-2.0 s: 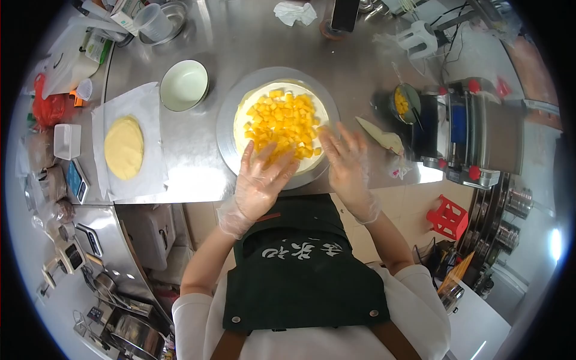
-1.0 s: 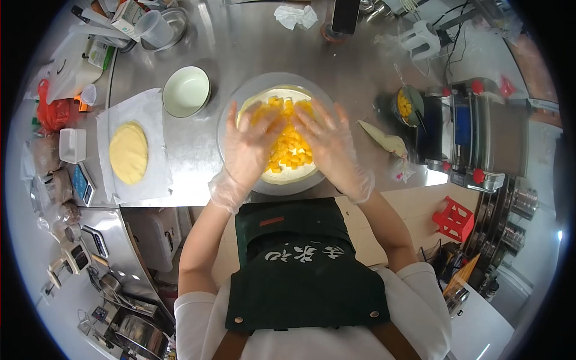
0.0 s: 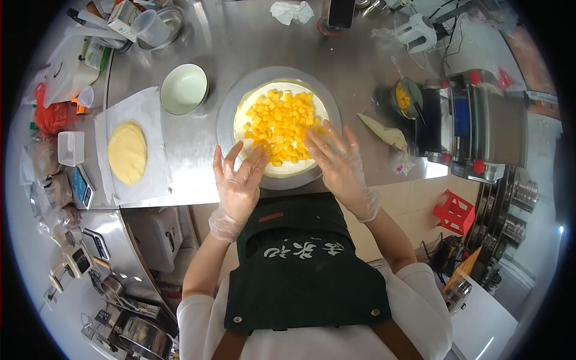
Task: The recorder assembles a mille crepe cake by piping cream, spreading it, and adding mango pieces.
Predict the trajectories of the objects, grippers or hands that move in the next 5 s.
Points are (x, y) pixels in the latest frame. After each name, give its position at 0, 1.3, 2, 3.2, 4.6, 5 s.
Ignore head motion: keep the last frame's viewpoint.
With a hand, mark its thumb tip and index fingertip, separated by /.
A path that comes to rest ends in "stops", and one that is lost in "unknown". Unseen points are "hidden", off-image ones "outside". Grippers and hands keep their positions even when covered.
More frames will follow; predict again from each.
piping bag of cream: (387, 135) (387, 135) (423, 159) (393, 156) (348, 157) (336, 154)
left hand: (253, 174)/(266, 158) (359, 173)/(355, 172) (407, 159)/(401, 167) (316, 187)/(323, 168) (329, 214)/(338, 193) (324, 155)/(356, 150)
right hand: (325, 161)/(311, 141) (389, 150)/(379, 151) (441, 159)/(431, 158) (451, 154)/(429, 158) (425, 181)/(393, 187) (394, 185)/(386, 190)

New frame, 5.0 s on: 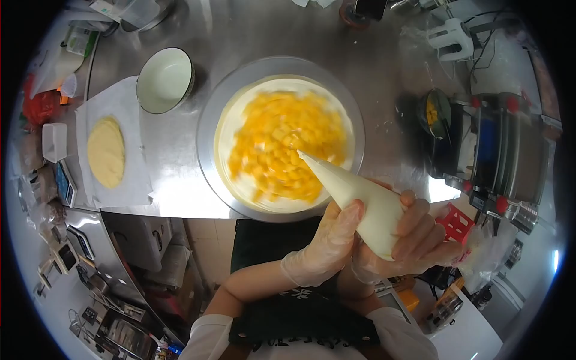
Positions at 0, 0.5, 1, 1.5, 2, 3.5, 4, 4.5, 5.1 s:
piping bag of cream: (367, 205) (373, 210) (377, 218) (383, 219) (387, 221) (394, 221) stops
left hand: (350, 204)/(386, 186) (355, 211)/(383, 193) (365, 222)/(389, 199) (373, 226)/(397, 200) (378, 231)/(402, 205) (389, 234)/(408, 215) (391, 235)/(408, 218) (393, 235)/(407, 218) (393, 232)/(406, 222)
right hand: (424, 237)/(412, 240) (445, 245)/(410, 252) (443, 244)/(412, 256) (465, 250)/(424, 266) (467, 253)/(429, 267) (432, 275)/(436, 248) (438, 271)/(443, 247) (466, 258)/(436, 268) (464, 261)/(434, 269)

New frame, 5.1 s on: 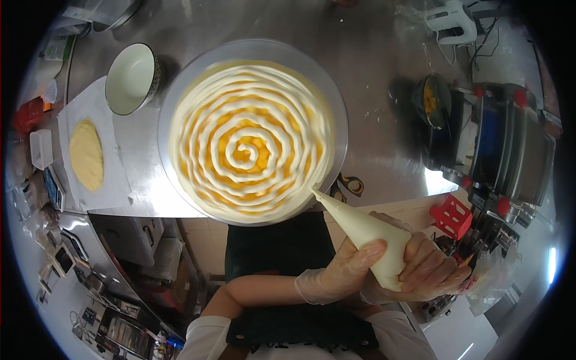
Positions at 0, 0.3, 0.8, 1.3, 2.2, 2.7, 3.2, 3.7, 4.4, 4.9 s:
piping bag of cream: (378, 238) (377, 239) (377, 239) (375, 239) (401, 133) stops
black-handled metal spatula: (445, 111) (445, 111) (445, 111) (445, 111) (434, 87) (431, 80) (357, 130) (302, 172) (262, 211) (272, 215)
mango mille crepe cake: (251, 141) (249, 142) (250, 142) (250, 143) (239, 128) (241, 123) (255, 119) (261, 121) stops
left hand: (377, 247)/(395, 230) (376, 246)/(394, 233) (375, 246)/(389, 222) (374, 242)/(388, 232) (206, 205)/(216, 186) (244, 211)/(246, 196) (203, 194)/(191, 175) (208, 193)/(196, 175) (227, 201)/(225, 193) (241, 202)/(242, 195)
right hand: (459, 276)/(425, 283) (456, 276)/(425, 282) (448, 275)/(425, 276) (446, 277)/(442, 256) (402, 155)/(404, 149) (435, 111)/(436, 92) (383, 184)/(379, 159) (358, 210)/(340, 188) (338, 238)/(325, 216) (332, 242)/(324, 220)

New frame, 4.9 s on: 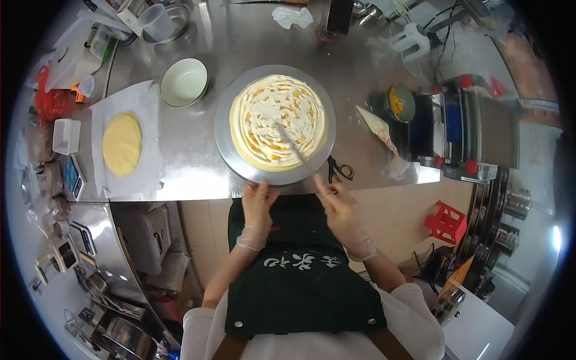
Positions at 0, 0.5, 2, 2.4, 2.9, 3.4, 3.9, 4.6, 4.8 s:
black-handled metal spatula: (296, 150) (326, 133) (304, 108) (318, 123) (310, 147) (328, 123) (319, 135) (314, 119) (307, 113)
left hand: (262, 181)/(262, 178) (257, 180)/(258, 176) (263, 182)/(265, 178) (264, 183)/(267, 181) (263, 182)/(265, 179) (280, 184)/(283, 180) (273, 184)/(274, 178) stops
right hand: (333, 196)/(326, 173) (349, 186)/(342, 162) (342, 152)/(327, 128) (344, 180)/(333, 156) (349, 188)/(336, 164) (352, 179)/(347, 154) (340, 190)/(336, 166) (353, 165)/(340, 141) (348, 159)/(333, 136)

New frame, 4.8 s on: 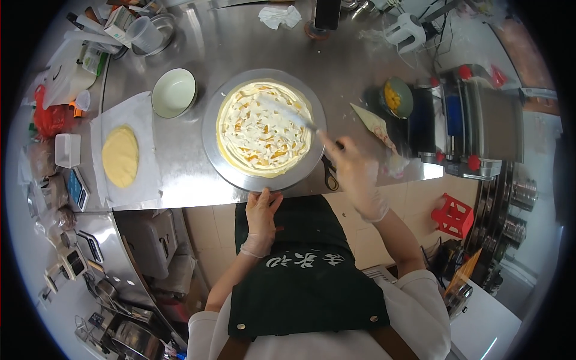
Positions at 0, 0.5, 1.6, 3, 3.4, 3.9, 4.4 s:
piping bag of cream: (375, 125) (375, 125) (375, 125) (454, 139) (373, 145) (345, 144) (349, 146)
black-handled metal spatula: (295, 116) (295, 108) (347, 129) hidden (334, 132) stops
left hand: (265, 190)/(266, 184) (259, 190)/(260, 187) (348, 156)/(350, 160) (437, 167)/(430, 161) (309, 197)/(306, 175) (222, 188)/(207, 177) (225, 183)/(214, 174)
right hand: (339, 162)/(322, 139) (341, 146)/(320, 125) (370, 172)/(366, 166) (395, 171)/(384, 154) (425, 127)/(401, 144) (398, 115)/(374, 147) (411, 126)/(382, 154)

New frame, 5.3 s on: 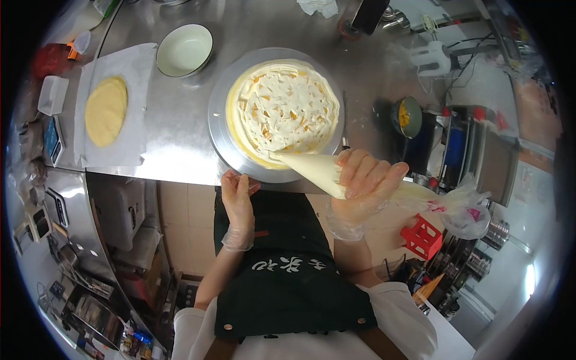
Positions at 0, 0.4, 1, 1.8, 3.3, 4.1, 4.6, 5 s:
piping bag of cream: (337, 176) (352, 180) (374, 170) (388, 155) (385, 157) (379, 145) (384, 151) (390, 137)
left hand: (243, 176)/(239, 168) (246, 177)/(244, 172) (238, 173)/(229, 162) (234, 174)/(221, 162) (229, 169)/(216, 154) (230, 171)/(217, 155) (226, 167)/(213, 152) (222, 166)/(208, 153)
right hand: (408, 169)/(369, 192) (415, 172)/(384, 195) (432, 165)/(404, 187) (442, 149)/(417, 170) (439, 149)/(414, 170) (437, 137)/(410, 159) (439, 139)/(412, 163) (445, 128)/(419, 149)

